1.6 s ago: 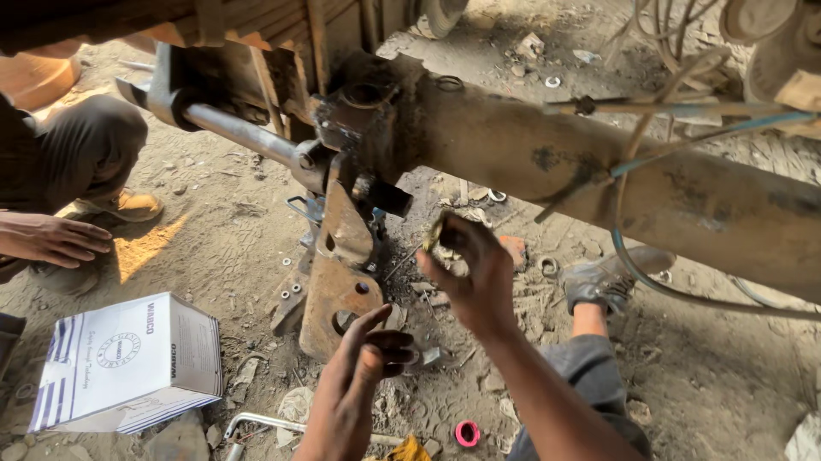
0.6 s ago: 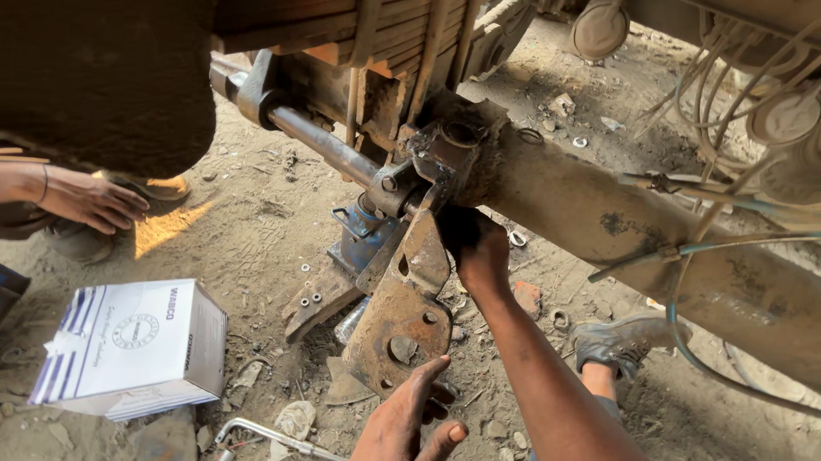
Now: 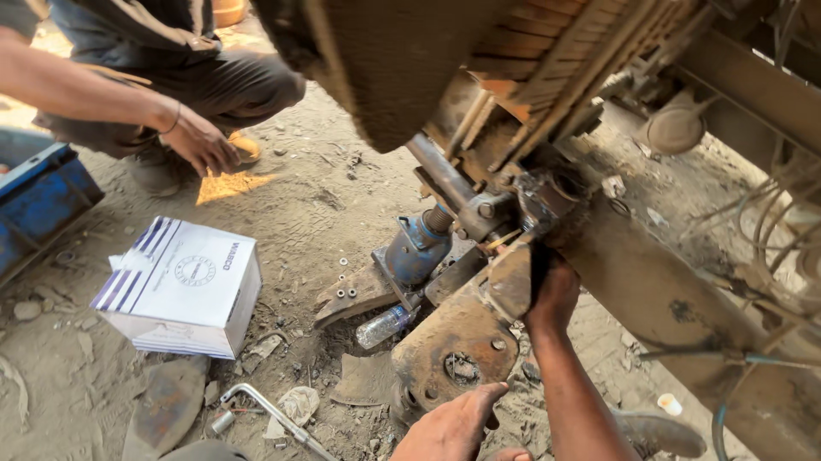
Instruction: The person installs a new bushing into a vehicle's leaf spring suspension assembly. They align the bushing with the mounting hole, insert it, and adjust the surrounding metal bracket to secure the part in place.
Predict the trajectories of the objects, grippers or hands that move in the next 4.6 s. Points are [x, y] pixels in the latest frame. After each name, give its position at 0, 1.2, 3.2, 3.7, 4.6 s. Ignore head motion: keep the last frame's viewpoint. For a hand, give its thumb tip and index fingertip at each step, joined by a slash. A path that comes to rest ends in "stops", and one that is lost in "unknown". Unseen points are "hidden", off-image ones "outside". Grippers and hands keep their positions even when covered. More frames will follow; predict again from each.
brass washer ring: [505, 239] hidden [477, 228] [517, 250] hidden
pink plastic bushing: hidden hidden outside [534, 303] [529, 279]
left hand: [525, 457]/[500, 383] [491, 236]/[529, 213] [474, 240]/[494, 214] [468, 242]/[511, 209] [477, 242]/[513, 216]
right hand: [520, 252]/[523, 250] [536, 262]/[533, 231] outside [521, 294]/[542, 278] [516, 272]/[529, 251]

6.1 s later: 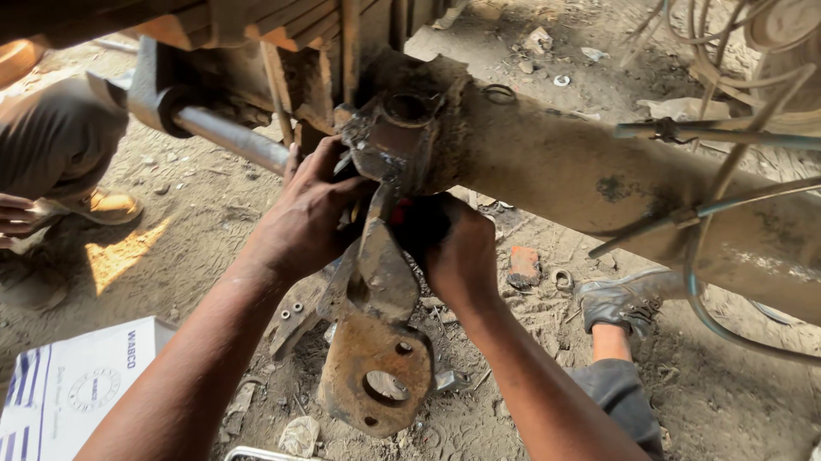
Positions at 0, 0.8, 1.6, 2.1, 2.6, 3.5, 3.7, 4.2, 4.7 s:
left hand: [358, 227]/[378, 185] [346, 240]/[354, 187] outside/[392, 418] unknown
right hand: [395, 211]/[406, 209] [399, 235]/[414, 207] [405, 404]/[405, 371] unknown

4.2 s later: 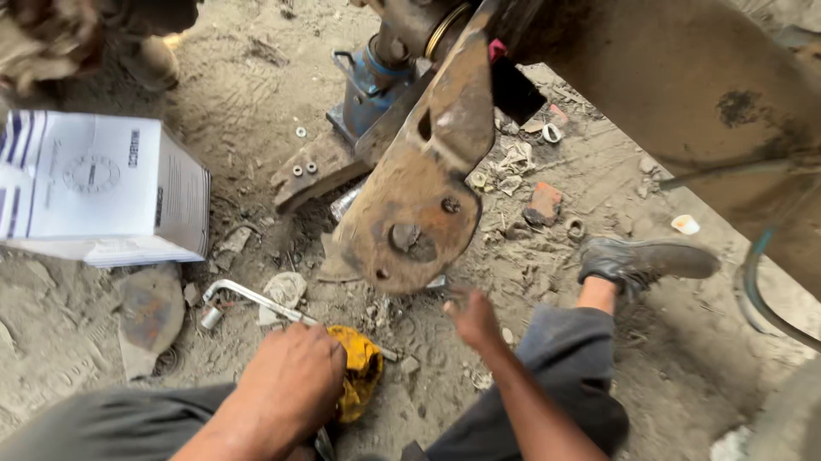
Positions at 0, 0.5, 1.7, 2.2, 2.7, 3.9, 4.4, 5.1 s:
dark metal slack adjuster lever: hidden hidden [498, 327] [505, 311] [452, 325] [491, 320] [483, 251] [508, 165]
left hand: [326, 379]/[322, 372] [335, 368]/[325, 374] [489, 378]/[466, 341] [529, 387]/[496, 353] [444, 371]/[464, 371] [502, 395]/[481, 305] [473, 332]/[442, 256] [369, 47]/[356, 31]
right hand: [444, 302]/[455, 282] [418, 292]/[422, 288] [462, 375]/[456, 370] [484, 367]/[499, 367] [468, 432]/[471, 381] [433, 357]/[456, 319] [434, 284]/[449, 272] [453, 184]/[469, 172]

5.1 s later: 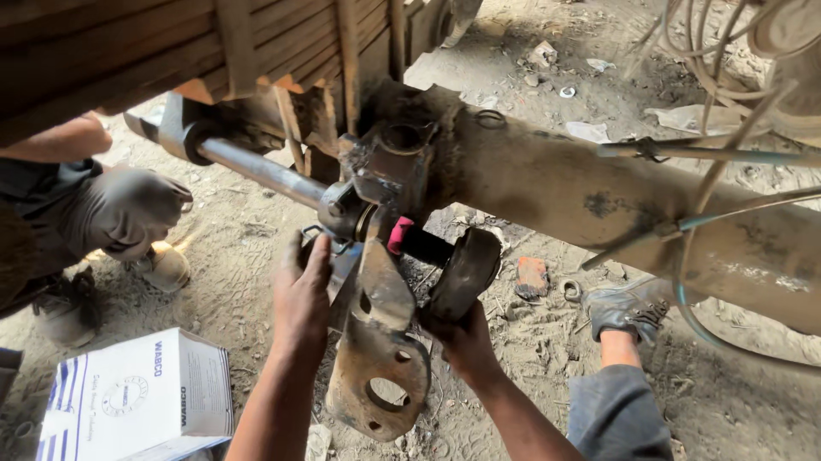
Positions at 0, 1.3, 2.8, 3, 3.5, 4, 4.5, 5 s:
dark metal slack adjuster lever: [462, 282] [466, 268] [465, 258] [461, 256] [452, 239] [441, 243] [442, 238] [429, 244]
left hand: [321, 242]/[312, 227] [315, 188]/[335, 185] [319, 184]/[341, 185] [322, 182]/[344, 187] [319, 186]/[341, 186] [317, 188]/[339, 194] [307, 225]/[320, 218] [281, 218]/[295, 212]
right hand: [422, 312]/[434, 296] [471, 291]/[447, 280] [458, 286]/[426, 277] [458, 287]/[419, 278] [446, 280]/[413, 278] [437, 276]/[402, 281] [451, 358]/[418, 315] [431, 275]/[447, 229]

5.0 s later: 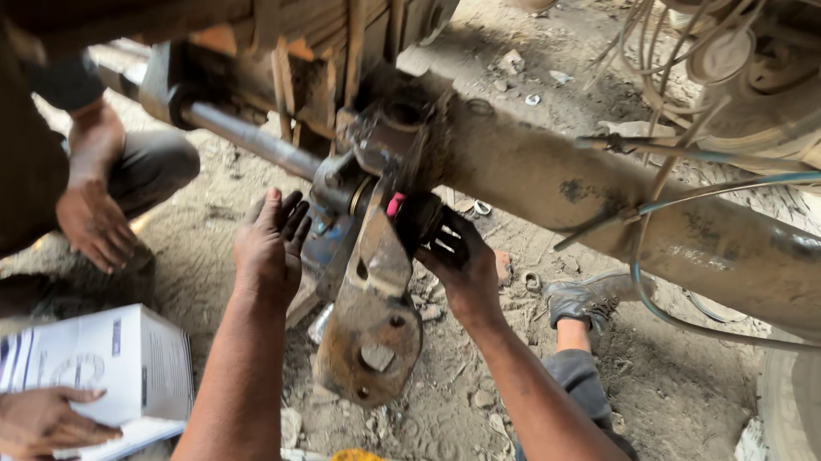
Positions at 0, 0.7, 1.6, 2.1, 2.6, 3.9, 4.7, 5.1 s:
dark metal slack adjuster lever: [418, 224] [410, 226] [416, 224] [412, 230] [428, 221] [431, 226] [435, 232] [441, 239]
left hand: [270, 191]/[281, 188] [277, 153]/[287, 163] [282, 156]/[294, 170] [274, 200]/[295, 205] [350, 215]/[360, 220] [368, 214]/[368, 233] stops
right hand: [421, 252]/[436, 210] [415, 251]/[435, 211] [428, 308]/[428, 280] [417, 277]/[410, 240] [417, 244]/[394, 239] [423, 246]/[402, 236] [422, 248]/[409, 241] [428, 247]/[416, 234]

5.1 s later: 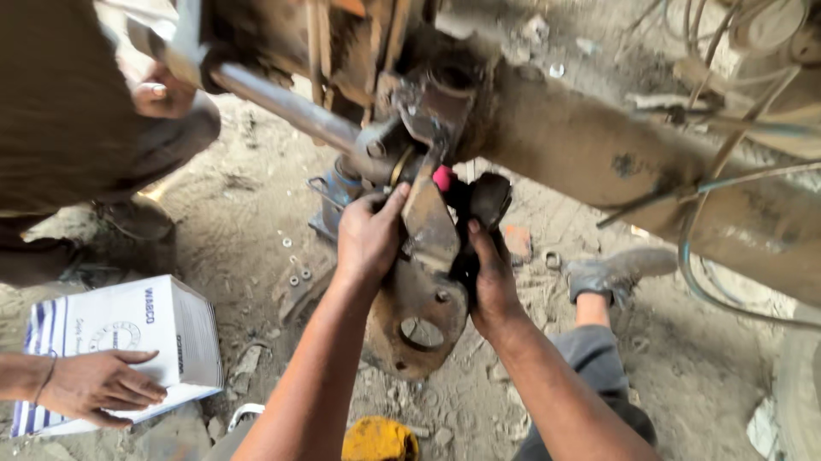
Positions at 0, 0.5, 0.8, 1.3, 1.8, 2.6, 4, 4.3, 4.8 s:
dark metal slack adjuster lever: [484, 215] [502, 292] [463, 368] hidden hidden hidden hidden hidden hidden
dark metal spacer sleeve: hidden hidden hidden hidden [497, 203] [489, 187] [490, 185] [490, 189] [492, 198]
left hand: [406, 187]/[403, 205] [410, 180]/[407, 190] [400, 179]/[405, 191] [392, 189]/[396, 193] [402, 183]/[402, 191] [426, 182]/[416, 194] [403, 209]/[400, 171] [405, 211]/[404, 171] [407, 209]/[406, 165]
right hand: [475, 224]/[457, 209] [501, 299]/[484, 298] [440, 386]/[449, 362] [405, 358]/[425, 326] [507, 215]/[498, 206] [478, 179]/[469, 176] [479, 162]/[467, 163] [474, 159]/[462, 162] [472, 169]/[460, 170]

